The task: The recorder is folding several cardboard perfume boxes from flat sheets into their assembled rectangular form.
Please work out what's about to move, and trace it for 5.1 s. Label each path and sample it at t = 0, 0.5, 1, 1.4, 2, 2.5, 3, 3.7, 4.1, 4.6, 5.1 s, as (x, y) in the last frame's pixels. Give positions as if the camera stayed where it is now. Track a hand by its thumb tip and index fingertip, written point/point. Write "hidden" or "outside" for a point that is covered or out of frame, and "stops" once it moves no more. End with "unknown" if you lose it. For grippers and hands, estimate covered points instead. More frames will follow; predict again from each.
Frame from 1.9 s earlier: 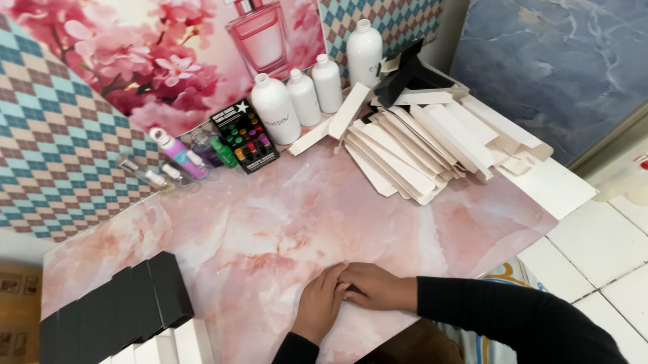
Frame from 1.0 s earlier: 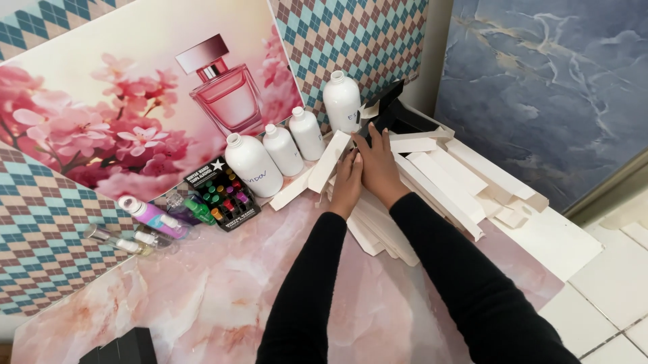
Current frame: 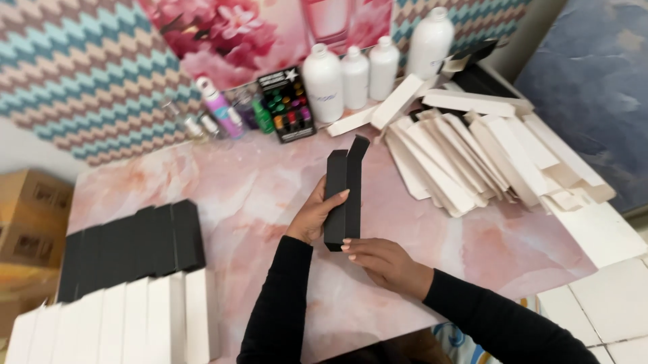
black cardboard perfume box: (343, 197) (307, 241) (308, 242) (306, 243) (300, 245) (305, 248) (306, 248) (300, 248) (296, 244) (290, 245) (296, 239)
left hand: (344, 193)/(340, 172) (314, 236)/(293, 203) (314, 235)/(301, 212) (312, 233)/(300, 212) (312, 231)/(300, 211) (298, 227)/(289, 210) (291, 226)/(287, 209) (294, 225)/(290, 211) (290, 218)/(287, 207) (290, 219)/(292, 213) (298, 227)/(290, 218)
right hand: (360, 259)/(349, 256) (319, 234)/(316, 219) (315, 201)/(317, 199) (321, 216)/(324, 214) (336, 277)/(341, 275) (315, 238)/(317, 235) (301, 214)/(303, 213) (308, 259)/(313, 258) (315, 223)/(314, 205) (291, 222)/(287, 210) (302, 204)/(302, 192)

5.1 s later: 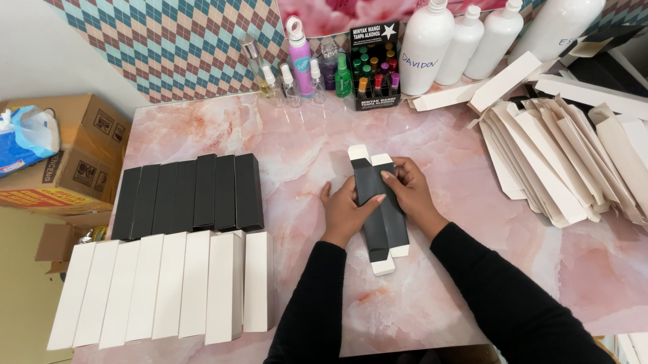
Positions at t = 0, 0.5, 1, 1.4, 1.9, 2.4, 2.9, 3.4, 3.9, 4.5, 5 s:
black cardboard perfume box: (379, 210) (376, 221) (375, 225) (376, 226) (373, 228) (374, 230) (374, 230) (375, 230) (372, 229) (353, 171) (359, 194)
left hand: (379, 197)/(370, 186) (378, 197)/(357, 164) (366, 186)/(354, 165) (365, 185)/(364, 178) (364, 184)/(356, 169) (367, 186)/(361, 178) (364, 181)/(362, 197) (368, 182)/(369, 183) (368, 186)/(370, 175) (351, 176)/(341, 166) (349, 175)/(333, 161)
right hand: (385, 173)/(387, 160) (383, 172)/(385, 183) (378, 176)/(380, 185) (378, 175)/(379, 185) (368, 184)/(369, 160) (370, 184)/(366, 183) (373, 183)/(374, 189) (373, 182)/(373, 189) (374, 183)/(373, 190) (399, 162)/(399, 170) (379, 191)/(381, 190)

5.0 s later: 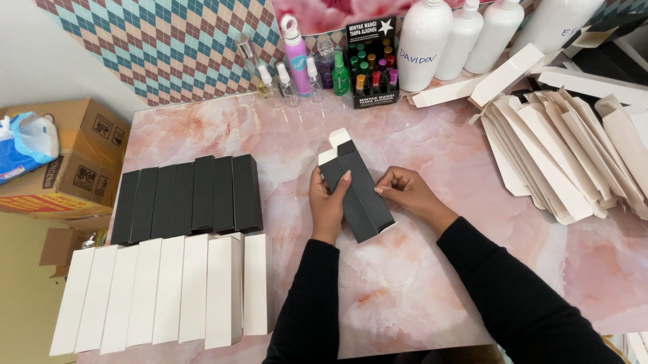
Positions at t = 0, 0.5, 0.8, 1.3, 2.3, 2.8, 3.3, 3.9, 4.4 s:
black cardboard perfume box: (356, 194) (371, 209) (372, 212) (374, 218) (373, 222) (373, 221) (366, 186) (373, 179) (374, 194)
left hand: (346, 175)/(330, 161) (372, 191)/(354, 159) (374, 194)/(357, 161) (366, 182)/(363, 181) (369, 182)/(361, 180) (367, 182)/(360, 180) (350, 174)/(321, 156) (368, 184)/(364, 166) (373, 191)/(372, 182)
right hand: (377, 190)/(379, 189) (374, 192)/(386, 157) (381, 179)/(382, 175) (375, 183)/(374, 174) (374, 184)/(375, 182) (374, 182)/(374, 180) (381, 175)/(382, 184) (384, 173)/(385, 163) (389, 168)/(396, 185)

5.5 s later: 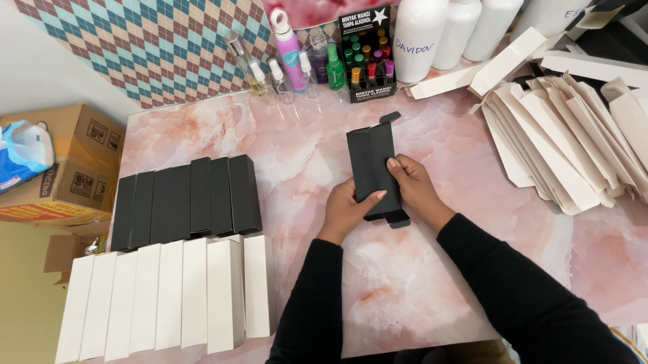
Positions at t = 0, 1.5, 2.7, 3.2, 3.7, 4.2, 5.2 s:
black cardboard perfume box: (375, 172) (370, 213) (367, 171) (362, 181) (361, 191) (365, 209) (378, 168)
left hand: (379, 196)/(374, 190) (365, 180)/(362, 177) (373, 184)/(355, 157) (360, 185)/(361, 168) (359, 179)/(356, 175) (359, 177)/(358, 173) (380, 194)/(375, 181)
right hand: (393, 157)/(396, 179) (379, 169)/(386, 188) (381, 171)/(370, 162) (373, 183)/(371, 166) (376, 174)/(383, 185) (378, 172)/(384, 188) (395, 156)/(398, 175)

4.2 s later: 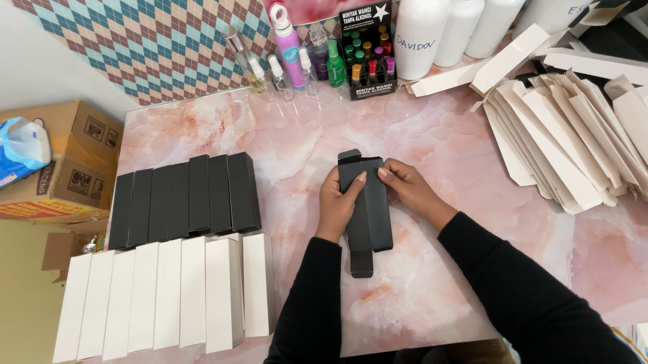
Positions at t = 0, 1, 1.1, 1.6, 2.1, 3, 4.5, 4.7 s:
black cardboard perfume box: (366, 207) (378, 166) (382, 164) (362, 183) (367, 205) (373, 217) (362, 166) (365, 167)
left hand: (360, 175)/(358, 171) (381, 192)/(376, 179) (382, 196)/(378, 182) (369, 180)/(361, 171) (368, 178)/(361, 170) (381, 186)/(369, 174) (358, 175)/(342, 156) (359, 174)/(340, 154)
right hand: (379, 170)/(385, 187) (397, 154)/(399, 173) (401, 149)/(402, 170) (381, 170)/(384, 186) (379, 175)/(388, 190) (380, 172)/(382, 165) (398, 157)/(381, 159) (383, 172)/(390, 140)

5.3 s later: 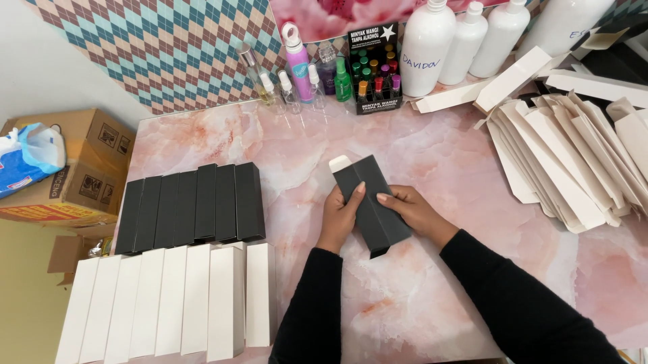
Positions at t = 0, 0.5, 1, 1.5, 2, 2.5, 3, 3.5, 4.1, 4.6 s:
black cardboard perfume box: (372, 205) (375, 223) (385, 229) (388, 231) (389, 233) (385, 230) (373, 183) (369, 183) (389, 193) (387, 208)
left hand: (358, 189)/(361, 182) (374, 197)/(335, 160) (370, 188)/(374, 183) (377, 195)/(372, 184) (374, 189)/(374, 196) (375, 191)/(379, 194) (359, 186)/(327, 161) (377, 197)/(354, 166) (388, 207)/(373, 176) (386, 224)/(383, 192)
right hand: (380, 193)/(380, 207) (381, 193)/(388, 162) (386, 183)/(385, 185) (380, 189)/(381, 178) (383, 189)/(382, 191) (385, 184)/(385, 187) (388, 184)/(391, 186) (383, 199)/(383, 192) (400, 199)/(408, 166) (398, 213)/(390, 194)

